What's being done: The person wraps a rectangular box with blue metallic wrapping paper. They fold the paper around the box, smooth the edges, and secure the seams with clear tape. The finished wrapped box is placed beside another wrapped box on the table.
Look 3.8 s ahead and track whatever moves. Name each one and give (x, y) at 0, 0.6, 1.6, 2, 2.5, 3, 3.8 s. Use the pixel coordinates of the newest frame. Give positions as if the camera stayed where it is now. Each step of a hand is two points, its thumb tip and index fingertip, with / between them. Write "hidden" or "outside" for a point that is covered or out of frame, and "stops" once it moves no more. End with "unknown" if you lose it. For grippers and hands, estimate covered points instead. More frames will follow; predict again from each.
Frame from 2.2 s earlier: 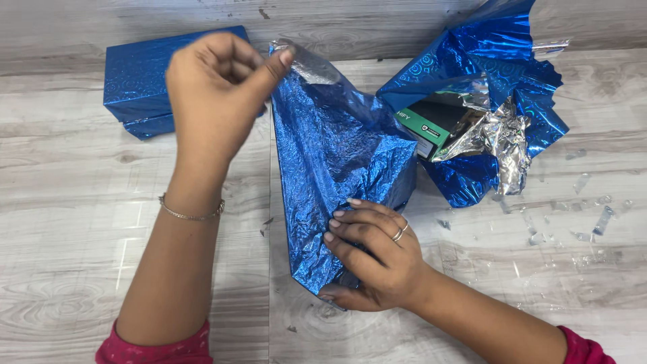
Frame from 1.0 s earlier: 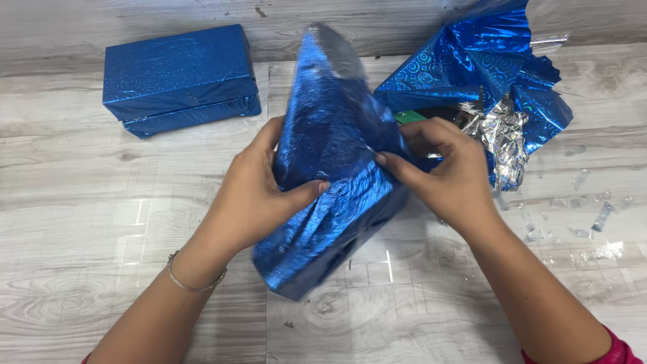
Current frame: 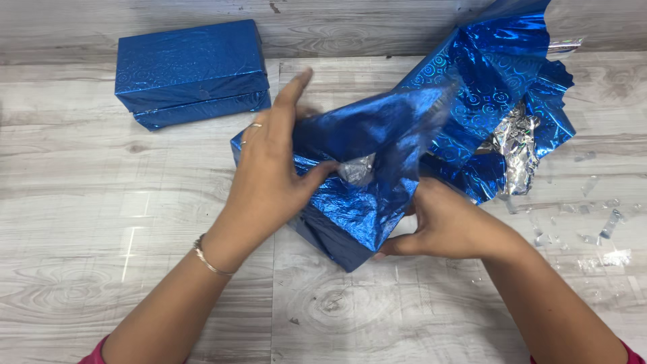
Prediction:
small box in blue metallic wrapping: (329, 192) (312, 199) (294, 201) (292, 199) (292, 195) (291, 197) (289, 200)
left hand: (335, 169)/(305, 77) (347, 192)/(330, 185) (345, 228)/(339, 229) (341, 239)/(337, 234) (336, 231)/(337, 224) (331, 239)/(341, 229) (348, 254)/(336, 228)
right hand: (383, 255)/(366, 188) (332, 271)/(329, 237) (386, 279)/(376, 268) (397, 298)/(400, 284) (365, 262)/(356, 241) (352, 293)/(346, 256) (357, 242)/(358, 230)

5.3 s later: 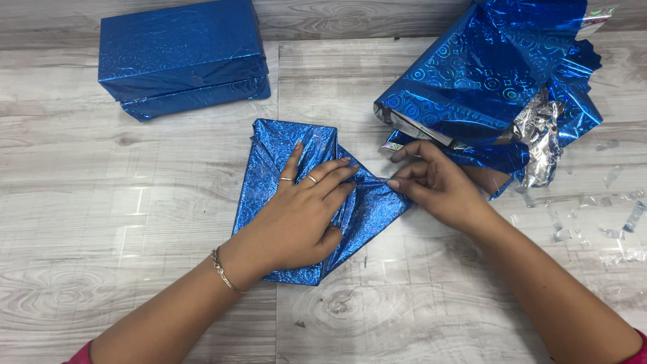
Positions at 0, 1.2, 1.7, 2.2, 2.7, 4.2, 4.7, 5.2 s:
small box in blue metallic wrapping: (288, 199) (289, 199) (288, 200) (289, 199) (288, 200) (305, 211) (332, 209) (322, 201)
left hand: (332, 231)/(348, 184) (335, 225)/(339, 186) (336, 227)/(338, 187) (338, 226)/(339, 187) (315, 159)/(327, 118) (312, 197)/(292, 191) (340, 189)/(322, 184) (329, 182)/(314, 175)
right hand: (393, 185)/(393, 159) (376, 216)/(393, 197) (375, 206)/(411, 188) (374, 201)/(389, 173) (329, 176)/(337, 153) (358, 142)/(369, 143) (380, 232)/(390, 173) (377, 230)/(389, 181)

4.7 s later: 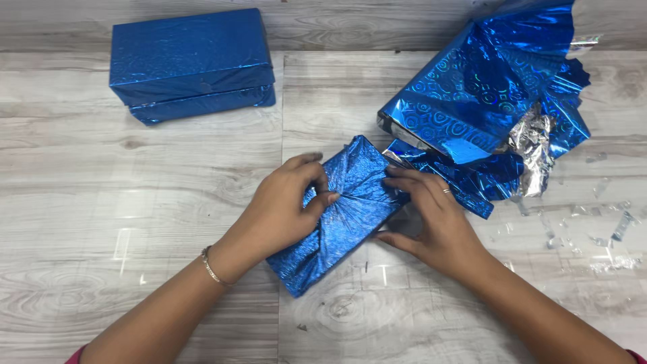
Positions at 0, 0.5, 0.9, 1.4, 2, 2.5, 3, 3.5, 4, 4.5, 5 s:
small box in blue metallic wrapping: (332, 215) (322, 208) (325, 215) (393, 271) (405, 269) (407, 269) (406, 270) (400, 271) stops
strip of clear tape: hidden hidden hidden hidden hidden hidden (549, 235) (475, 265) (405, 267) (398, 266) (430, 283)
left hand: (340, 197)/(322, 191) (329, 189)/(314, 182) (332, 196)/(316, 187) (388, 255)/(382, 244) (409, 258)/(397, 247) (411, 257)/(396, 247) (416, 259)/(400, 247) (413, 259)/(401, 247) (403, 246)/(400, 228) (400, 244)/(402, 228) (405, 247)/(398, 231)
right hand: (379, 239)/(389, 181) (376, 237)/(387, 190) (371, 256)/(356, 224) (534, 207)/(539, 190) (574, 223)/(563, 190) (585, 215)/(584, 206) (568, 236)/(573, 226) (483, 252)/(489, 242) (420, 262)/(433, 225) (408, 266)/(421, 230) (425, 262)/(431, 233)

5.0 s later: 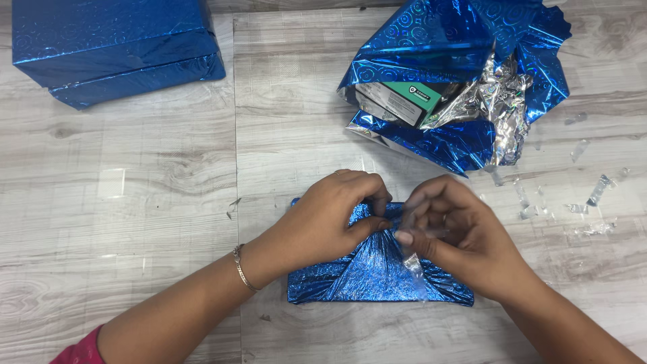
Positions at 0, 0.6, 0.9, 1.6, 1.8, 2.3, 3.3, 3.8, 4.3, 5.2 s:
strip of clear tape: (411, 263) (389, 239) (385, 246) (380, 243) (380, 243) (377, 235) (378, 239) stops
strip of clear tape: hidden hidden hidden hidden hidden hidden hidden (419, 165) (401, 198) (397, 212)
left hand: (385, 227)/(377, 210) (384, 225)/(376, 210) (378, 225)/(376, 211) (381, 224)/(375, 208) (384, 223)/(377, 201) (382, 248)/(386, 177) (389, 258)/(384, 177) (390, 233)/(386, 177) (374, 173)/(381, 159) (372, 219)/(379, 192)
right hand: (406, 241)/(412, 210) (404, 236)/(396, 221) (389, 243)/(394, 221) (384, 245)/(390, 222) (382, 243)/(387, 211) (376, 231)/(391, 197) (388, 215)/(399, 182) (423, 168)/(441, 146) (418, 203)/(414, 169) (430, 219)/(419, 191)

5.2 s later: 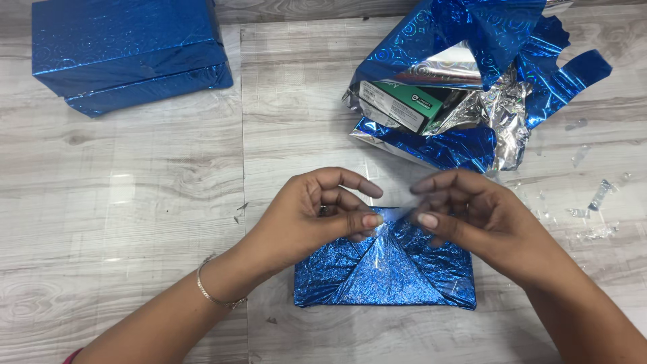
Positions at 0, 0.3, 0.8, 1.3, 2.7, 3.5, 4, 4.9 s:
small box in blue metallic wrapping: (384, 257) (384, 257) (384, 255) (382, 254) (383, 256) (336, 176) (277, 112) (228, 65)
large blue wrapped box: (130, 53) (130, 53) (130, 53) (130, 53) (130, 53) (130, 53) (130, 53) (118, 45)
strip of clear tape: (398, 215) (404, 222) (384, 250) (378, 251) hidden hidden hidden hidden
left hand: (374, 222)/(380, 196) (369, 236)/(371, 208) (348, 262)/(349, 236) (350, 250)/(347, 230) (317, 310)/(340, 225) (37, 58)/(6, 55) (79, 83)/(78, 69) (102, 80)/(103, 53)
right hand: (430, 222)/(419, 195) (436, 218)/(435, 223) (415, 254)/(428, 261) (402, 255)/(420, 256) (451, 251)/(445, 222) (398, 203)/(402, 176) (297, 190)/(331, 120) (258, 146)/(282, 75)

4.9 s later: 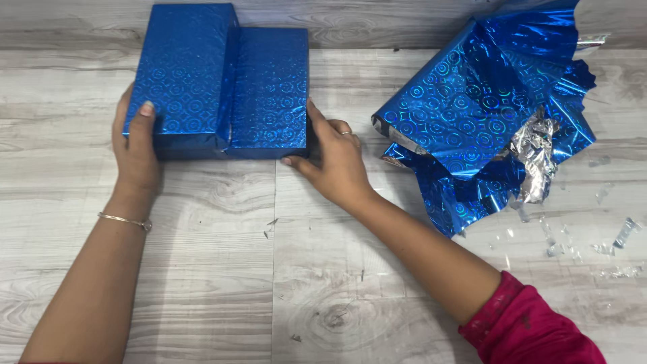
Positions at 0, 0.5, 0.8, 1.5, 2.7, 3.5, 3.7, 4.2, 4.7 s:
small box in blue metallic wrapping: (268, 93) (270, 91) (257, 98) (250, 109) stops
large blue wrapped box: (182, 81) (146, 87) stops
green and black Cashify box: (402, 138) (402, 138) (402, 138) (418, 123) (326, 249) (327, 248) (328, 222) (344, 207) (337, 234)
crumpled blue and silver holographic wrapping sheet: (485, 116) (485, 116) (485, 116) (483, 100) (381, 212) (390, 234) (397, 242) (395, 236) (398, 244)
left hand: (150, 102)/(150, 76) (310, 166)/(322, 140) (286, 149)/(291, 133) (415, 88)/(397, 90) (275, 207)/(295, 185) (310, 268)/(316, 230) (270, 176)/(268, 171) (346, 270)/(350, 233) (331, 248)/(305, 174)
right hand: (285, 166)/(312, 100) (334, 231)/(331, 209) (428, 189)/(433, 175) (484, 131)/(486, 111) (419, 198)/(439, 183) (427, 250)/(418, 205) (408, 235)/(412, 171) (371, 235)/(398, 164) (380, 252)/(384, 164)

